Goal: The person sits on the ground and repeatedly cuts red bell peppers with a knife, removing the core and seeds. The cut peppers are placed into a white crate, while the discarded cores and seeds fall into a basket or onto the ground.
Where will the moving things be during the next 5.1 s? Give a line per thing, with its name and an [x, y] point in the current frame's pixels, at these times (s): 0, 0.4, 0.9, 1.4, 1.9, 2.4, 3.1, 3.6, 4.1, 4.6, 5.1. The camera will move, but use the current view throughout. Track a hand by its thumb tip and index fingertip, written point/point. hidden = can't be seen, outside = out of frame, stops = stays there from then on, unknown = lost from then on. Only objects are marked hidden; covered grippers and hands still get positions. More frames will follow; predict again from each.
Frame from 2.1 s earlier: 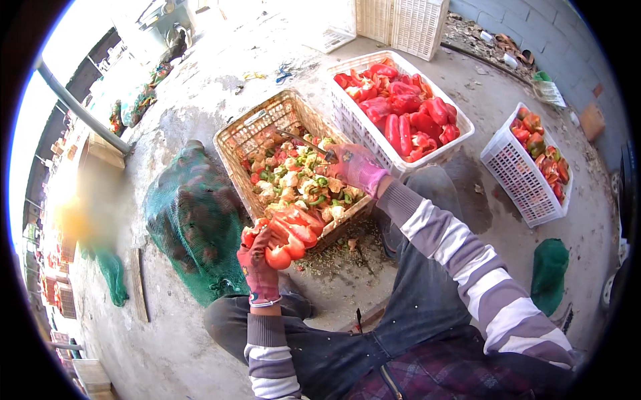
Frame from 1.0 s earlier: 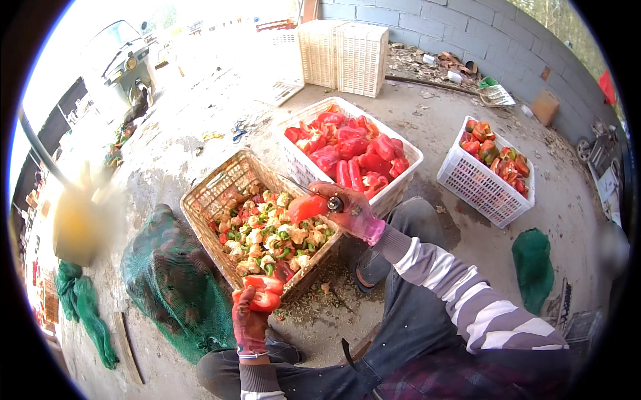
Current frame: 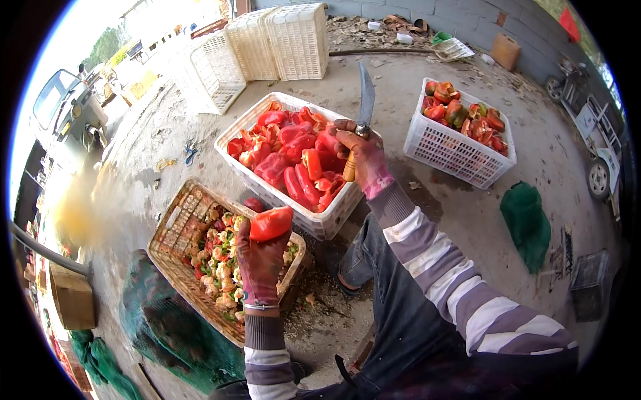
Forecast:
curved knife with wooden handle: [364, 118] [342, 126] [300, 147] [272, 226] [255, 256] [254, 265] [229, 295] [218, 322] [209, 321] [227, 321] [244, 335]
red bell pepper: hidden hidden hidden hidden hidden hidden [236, 388] [215, 370] [183, 335] [203, 328] [184, 341]
green mesh sack of peppers: [178, 328] [178, 328] [178, 328] [183, 335] [194, 347] [193, 346] [164, 330] stops
left hand: [243, 221]/[264, 211] [243, 237]/[252, 227] [195, 374]/[195, 371] [238, 378]/[234, 376] [210, 359]/[206, 353] [199, 356]/[190, 353] [243, 389]/[228, 390] [212, 356]/[203, 346] [186, 348]/[172, 324] [204, 333]/[194, 331] [177, 346]/[175, 341]
right hand: [340, 132]/[337, 126] [323, 140]/[317, 134] [287, 164]/[278, 157] [254, 213]/[247, 202] [232, 244]/[233, 228] [230, 250]/[234, 238] [239, 319]/[237, 305] [241, 335]/[238, 321] [226, 332]/[224, 323] [247, 338]/[248, 324] [272, 347]/[271, 335]

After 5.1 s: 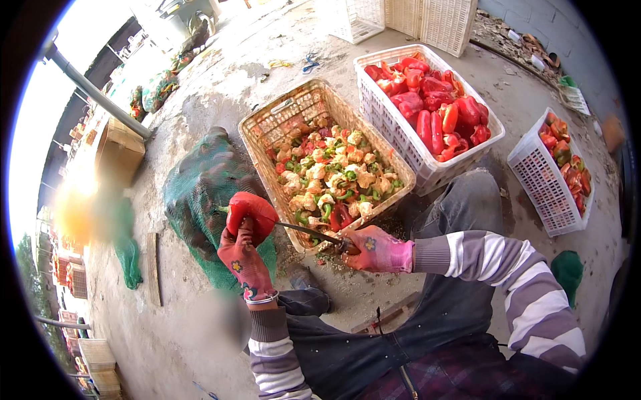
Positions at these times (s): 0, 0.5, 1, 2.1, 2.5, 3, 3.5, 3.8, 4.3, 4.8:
curved knife with wooden handle: [322, 237] [319, 186] [331, 183] [332, 180] [339, 174] [333, 170] [277, 169] [254, 169] [303, 184] [317, 183]
red bell pepper: [251, 217] [313, 224] [316, 230] [322, 215] [323, 212] [304, 215] [287, 245] [234, 246] [278, 230] [296, 232]
left hand: [241, 219]/[240, 213] [306, 229]/[300, 218] [302, 231]/[301, 219] [335, 223]/[299, 194] [329, 219]/[307, 196] [306, 225]/[300, 208] [291, 244]/[286, 237] [239, 254]/[229, 240] [274, 239]/[273, 226] [276, 239]/[284, 220]
right hand: [345, 261]/[348, 249] [321, 222]/[323, 205] [329, 207]/[337, 217] [323, 211]/[332, 214] [328, 193]/[333, 210] [327, 191]/[326, 196] unknown

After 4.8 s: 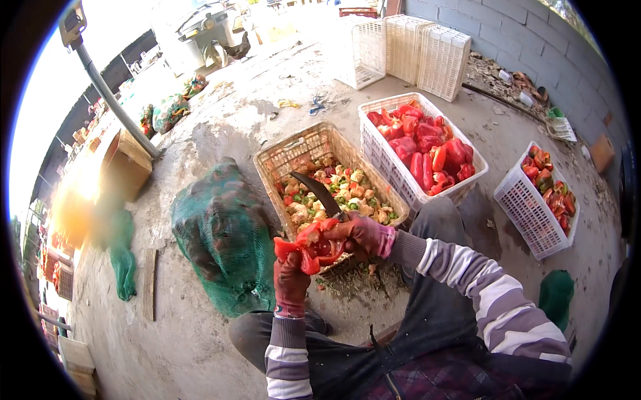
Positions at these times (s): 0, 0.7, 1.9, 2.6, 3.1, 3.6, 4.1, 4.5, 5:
curved knife with wooden handle: [332, 206] [325, 217] [337, 216] [354, 195] [441, 106] [432, 150] [471, 146] [450, 146] [390, 162]
red bell pepper: [311, 247] [317, 250] [302, 242] [331, 277] [334, 257] [355, 248] hidden hidden hidden
left hand: [293, 253]/[298, 239] [319, 257]/[313, 248] [297, 252]/[295, 243] [333, 278]/[335, 274] [337, 260]/[338, 257] [357, 244]/[358, 246] [402, 167]/[401, 168] [284, 221]/[280, 220] [267, 310]/[262, 305]
right hand: [327, 231]/[326, 234] [321, 238]/[321, 234] [329, 238]/[330, 233] [352, 216]/[353, 216] [437, 124]/[444, 117] [423, 157]/[419, 157] [458, 143]/[454, 144] [435, 152]/[429, 149] [384, 178]/[380, 175]

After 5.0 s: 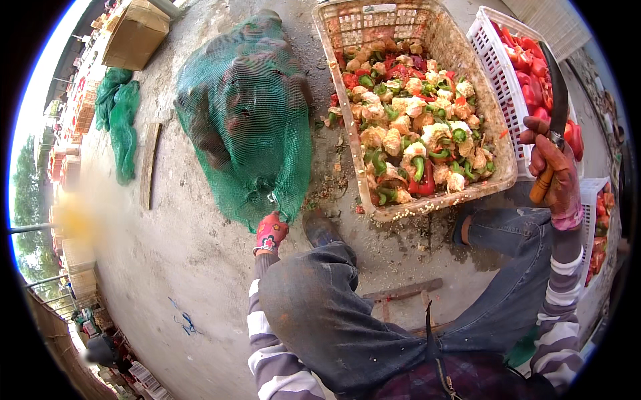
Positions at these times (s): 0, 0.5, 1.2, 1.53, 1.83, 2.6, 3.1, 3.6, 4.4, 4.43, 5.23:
curved knife with wooden handle: [558, 122] [508, 123] [515, 131] [509, 132] [503, 126] [494, 147] [437, 196] [423, 198] [429, 182] [429, 182] [464, 141]
orange-red bell pepper: hidden hidden hidden hidden hidden [270, 226] [246, 203] [431, 162] [409, 173] [410, 173] [402, 159]
green mesh sack of peppers: [246, 118] [248, 122] [252, 119] [249, 119] [247, 118] [477, 156] stops
left hand: [281, 221]/[275, 212] [298, 188]/[301, 176] [264, 148]/[259, 140] [240, 139]/[235, 135] [240, 137]/[235, 133] [274, 245]/[264, 225] [270, 232]/[222, 189] [452, 210]/[405, 138] [439, 185]/[403, 158] [439, 185]/[405, 160] [405, 198]/[365, 149]
right hand: [543, 137]/[528, 123] [493, 141]/[484, 129] [495, 155]/[492, 143] [493, 146]/[494, 141] [488, 146]/[491, 138] [473, 178]/[463, 157] [432, 225]/[429, 195] [438, 216]/[442, 200] [446, 205]/[451, 178] [446, 204]/[452, 177] [457, 170]/[452, 175]

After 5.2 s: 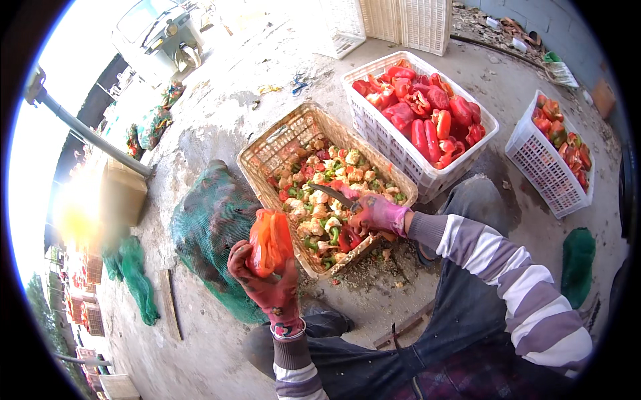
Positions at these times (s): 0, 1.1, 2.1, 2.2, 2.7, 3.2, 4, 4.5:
curved knife with wooden handle: [347, 202] [328, 194] [320, 221] [322, 224] [329, 222] [383, 161] [416, 129] [451, 128]
orange-red bell pepper: [269, 243] [308, 233] [313, 242] [315, 240] [319, 240] [284, 241] [310, 238] [354, 82]
left hand: [285, 258]/[248, 247] [333, 250]/[314, 229] [300, 240]/[319, 236] [303, 239]/[323, 237] [335, 252]/[335, 250] [274, 259]/[286, 244] [310, 241]/[315, 241] [348, 94]/[354, 98]
right hand: [348, 223]/[355, 227] [332, 233]/[321, 211] [333, 249]/[323, 210] [334, 253]/[322, 219] [338, 253]/[334, 229] [371, 182]/[379, 194] [407, 136]/[403, 146] [440, 131]/[425, 130]

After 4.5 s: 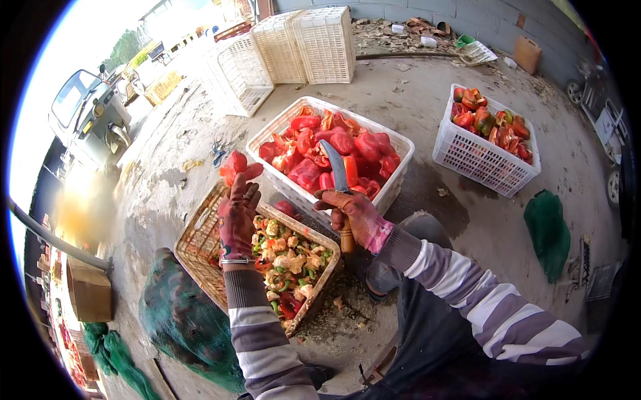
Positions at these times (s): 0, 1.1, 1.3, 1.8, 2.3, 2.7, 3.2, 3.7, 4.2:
curved knife with wooden handle: [342, 188] [268, 279] [267, 286] [268, 292] [272, 288] [269, 289] [271, 303] [267, 335] [237, 300]
large red bell pepper: hidden hidden hidden hidden hidden hidden [248, 370] outside [232, 340]
green mesh sack of peppers: [185, 322] [203, 333] [208, 336] [208, 337] [212, 338] [211, 338] [206, 344] [184, 342] [184, 342]
left hand: [234, 185]/[244, 182] [267, 378]/[261, 373] [265, 363]/[262, 364] [232, 343]/[233, 335] [210, 333]/[211, 333] [214, 339]/[213, 339] [243, 377]/[245, 370] outside [247, 353]/[209, 348]
right hand: [328, 198]/[316, 198] [270, 297]/[272, 285] [270, 304]/[273, 290] [273, 313]/[279, 298] [278, 308]/[286, 292] [275, 310]/[282, 295] [284, 329]/[278, 313] [271, 354]/[267, 344] [232, 325]/[236, 321]

